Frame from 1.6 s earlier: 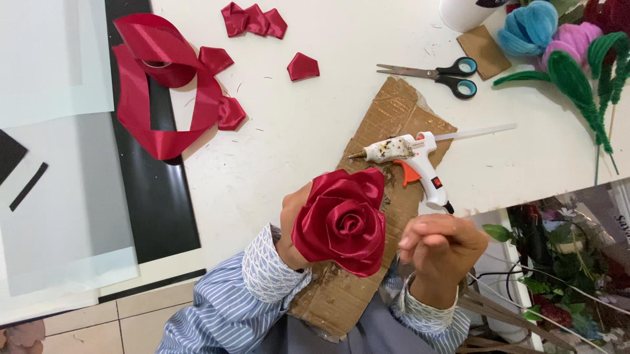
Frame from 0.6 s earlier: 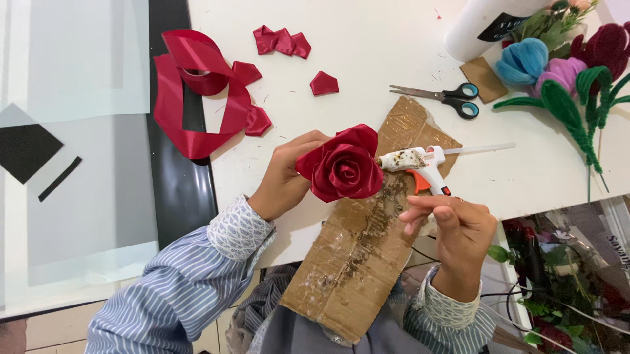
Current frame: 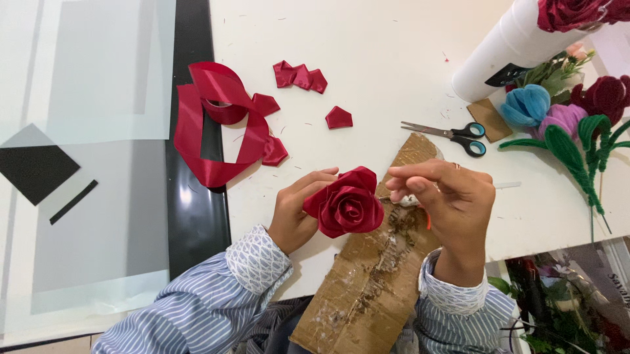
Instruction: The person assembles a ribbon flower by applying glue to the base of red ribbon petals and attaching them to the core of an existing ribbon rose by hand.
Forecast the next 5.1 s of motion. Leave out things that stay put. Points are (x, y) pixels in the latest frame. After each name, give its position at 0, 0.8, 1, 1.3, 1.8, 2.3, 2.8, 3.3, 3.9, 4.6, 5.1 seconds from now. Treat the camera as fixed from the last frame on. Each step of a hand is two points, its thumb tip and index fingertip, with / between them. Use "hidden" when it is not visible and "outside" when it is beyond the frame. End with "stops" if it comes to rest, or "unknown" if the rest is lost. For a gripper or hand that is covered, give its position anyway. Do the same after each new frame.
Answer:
red ribbon rose on a stick: (345, 205) (327, 200) (319, 189) (317, 174) (334, 169) (339, 172) (319, 169) (318, 195) (332, 213) (324, 205) (299, 173)
left hand: (341, 203)/(345, 185) (334, 203)/(325, 177) (324, 199)/(318, 178) (313, 196)/(316, 197) (324, 197)/(340, 201) (329, 201)/(346, 200) (317, 186)/(333, 184) (312, 193)/(321, 183) (270, 188)/(275, 185) (292, 193)/(300, 192) (299, 192)/(307, 196)
right hand: (408, 180)/(395, 172) (372, 135)/(367, 124) (355, 168)/(345, 142) (341, 194)/(350, 158) (335, 182)/(353, 155) (339, 189)/(356, 162) (424, 143)/(427, 138) (399, 140)/(388, 138) (369, 188)/(355, 169) (339, 123)/(345, 96) (353, 135)/(357, 133)

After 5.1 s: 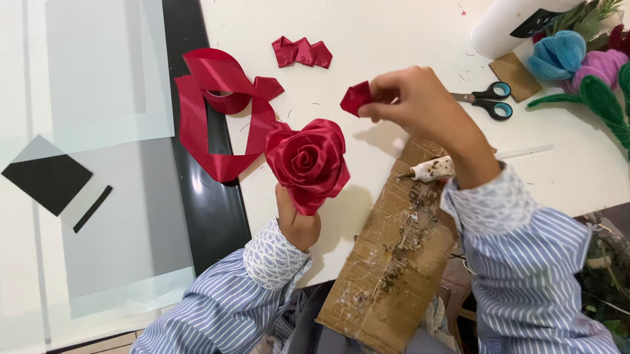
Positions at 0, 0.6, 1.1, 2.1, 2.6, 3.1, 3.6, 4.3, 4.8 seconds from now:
red ribbon rose on a stick: (306, 163) (325, 179) (347, 185) (324, 151) (333, 147) (326, 148) (326, 148) (331, 154) (332, 152)
folded red ribbon petal: (356, 98) (387, 197) (392, 207) (359, 186) (391, 187) (374, 187) (362, 188) (364, 199) (364, 195)
white hot glue gun with orange trigger: (438, 170) (438, 170) (438, 170) (438, 170) (438, 170) (438, 170) (438, 170) (449, 183) (468, 177)
left hand: (309, 183)/(318, 186) (363, 213)/(348, 167) (369, 200)/(354, 154) (340, 180)/(349, 175) (368, 195)/(360, 186) (368, 198)/(349, 192) (356, 195)/(353, 167) (353, 203)/(358, 179) (353, 198)/(359, 193)
right hand: (361, 116)/(365, 112) (386, 210)/(397, 199) (387, 193)/(390, 203) (361, 194)/(368, 173) (389, 184)/(413, 175) (371, 199)/(389, 190) (465, 200)/(479, 191) (474, 200)/(474, 187) (453, 206)/(481, 186)

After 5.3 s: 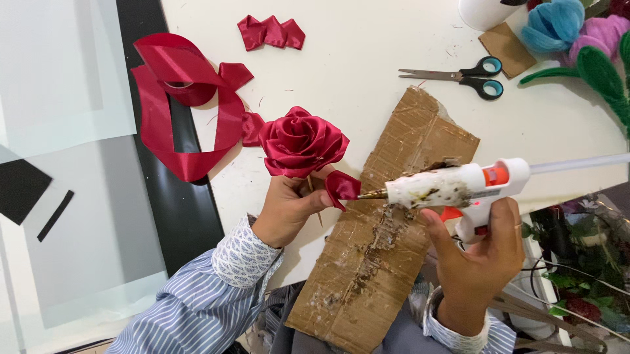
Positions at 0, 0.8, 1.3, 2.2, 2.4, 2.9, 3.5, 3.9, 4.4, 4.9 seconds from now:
red ribbon rose on a stick: (301, 144) (301, 145) (301, 146) (293, 147) (294, 150) (296, 156) (303, 163) (303, 155) (311, 150) (314, 150)
folded red ribbon petal: (342, 187) (344, 191) (343, 191) (338, 188) (338, 192) (340, 200) (361, 204) (352, 206) (350, 204) (346, 204)
white hot glue gun with orange trigger: (463, 191) (443, 195) (443, 195) (463, 159) (446, 155) stops
left hand: (331, 198)/(337, 176) (340, 202)/(341, 181) (337, 202)/(339, 179) (334, 198)/(332, 177) (336, 200)/(333, 176) (340, 203)/(336, 182) (348, 208)/(347, 193) (345, 203)/(345, 190) (346, 201)/(345, 189) (343, 198)/(345, 181)
right hand: (424, 211)/(476, 208) (417, 210)/(464, 193) (417, 209)/(461, 197) (431, 188)/(465, 172) (420, 185)/(466, 160) (349, 222)/(376, 191) (366, 210)/(372, 209) (358, 212)/(364, 211) (358, 212)/(364, 213) (368, 221)/(382, 204)

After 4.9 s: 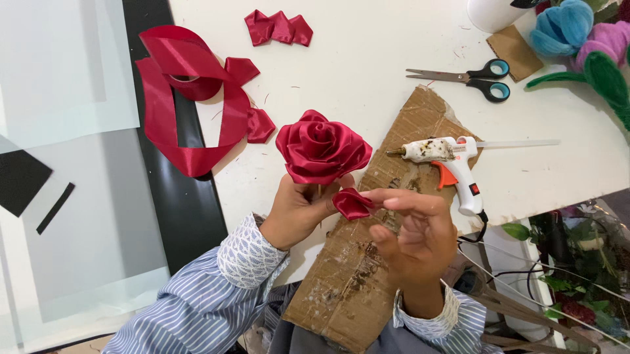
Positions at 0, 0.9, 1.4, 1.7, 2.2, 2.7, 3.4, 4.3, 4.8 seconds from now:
red ribbon rose on a stick: (321, 148) (330, 153) (344, 173) (356, 190) (361, 206) (359, 194) (351, 197) stops
folded red ribbon petal: (352, 204) (350, 209) (363, 228) (366, 252) (365, 269) (405, 283) (424, 212) (397, 222) (395, 224)
left hand: (349, 198)/(351, 181) (352, 198)/(362, 168) (357, 212)/(360, 204) (365, 238)/(356, 231) (357, 254)/(375, 219) (345, 218)/(351, 236) (347, 206)/(356, 193) stops
right hand: (375, 222)/(390, 205) (363, 218)/(372, 212) (378, 214)/(376, 205) (372, 231)/(360, 208) (373, 252)/(360, 239) (399, 264)/(401, 264) (432, 208)/(429, 207) (387, 221)/(397, 223) (379, 222)/(396, 225)

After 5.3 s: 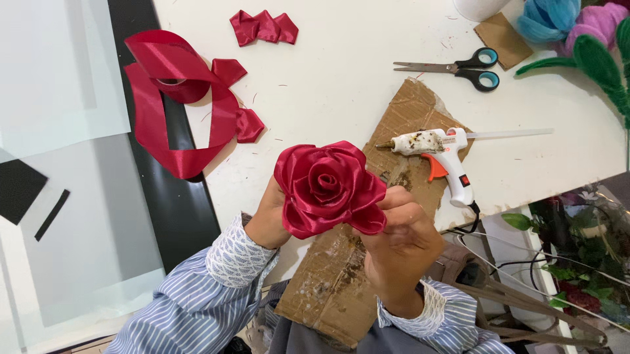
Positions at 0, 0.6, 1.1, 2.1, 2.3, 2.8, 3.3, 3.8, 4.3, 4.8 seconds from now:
red ribbon rose on a stick: (328, 188) (329, 189) (328, 188) (335, 200) (332, 201) (299, 184) (315, 197) (323, 196) (327, 198) (334, 196)
folded red ribbon petal: (368, 220) (379, 212) (374, 205) (382, 215) (374, 228) (365, 213) (362, 223) (357, 236) (358, 243) (364, 239)
right hand: (354, 216)/(375, 227) (369, 211)/(384, 228) (356, 202)/(377, 206) (357, 206)/(389, 210) (358, 204)/(392, 230) (357, 223)/(384, 226) (342, 224)/(376, 233) (330, 233)/(369, 235) (331, 233)/(379, 231) (324, 238)/(386, 227)

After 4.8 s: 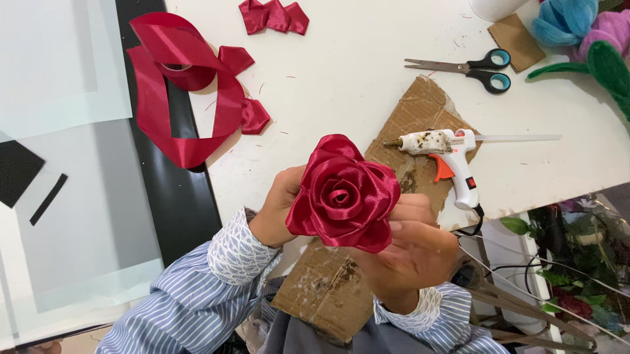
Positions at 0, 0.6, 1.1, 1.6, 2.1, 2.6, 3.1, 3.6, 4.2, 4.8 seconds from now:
red ribbon rose on a stick: (343, 193) (345, 189) (343, 190) (327, 152) (342, 161) (350, 167) (352, 170) (352, 170) (325, 158) (341, 186)
folded red ribbon petal: (374, 238) (372, 234) (385, 226) (369, 208) (371, 206) (376, 208) (384, 206) (385, 210) (381, 226) (380, 236)
left hand: (335, 203)/(344, 179) (338, 203)/(345, 181) (334, 198)/(343, 186) (325, 183)/(332, 182) (330, 192)/(340, 197) (338, 196)/(338, 197) (338, 195)/(347, 178) (337, 193)/(347, 183) (325, 189)/(340, 199) (333, 206)/(333, 203)
right hand: (333, 235)/(399, 226) (341, 226)/(384, 229) (363, 206)/(385, 221) (361, 202)/(379, 209) (355, 205)/(376, 210) (354, 202)/(380, 205) (356, 204)/(382, 202) (360, 201)/(382, 207) (364, 224)/(388, 229) (357, 217)/(386, 232)

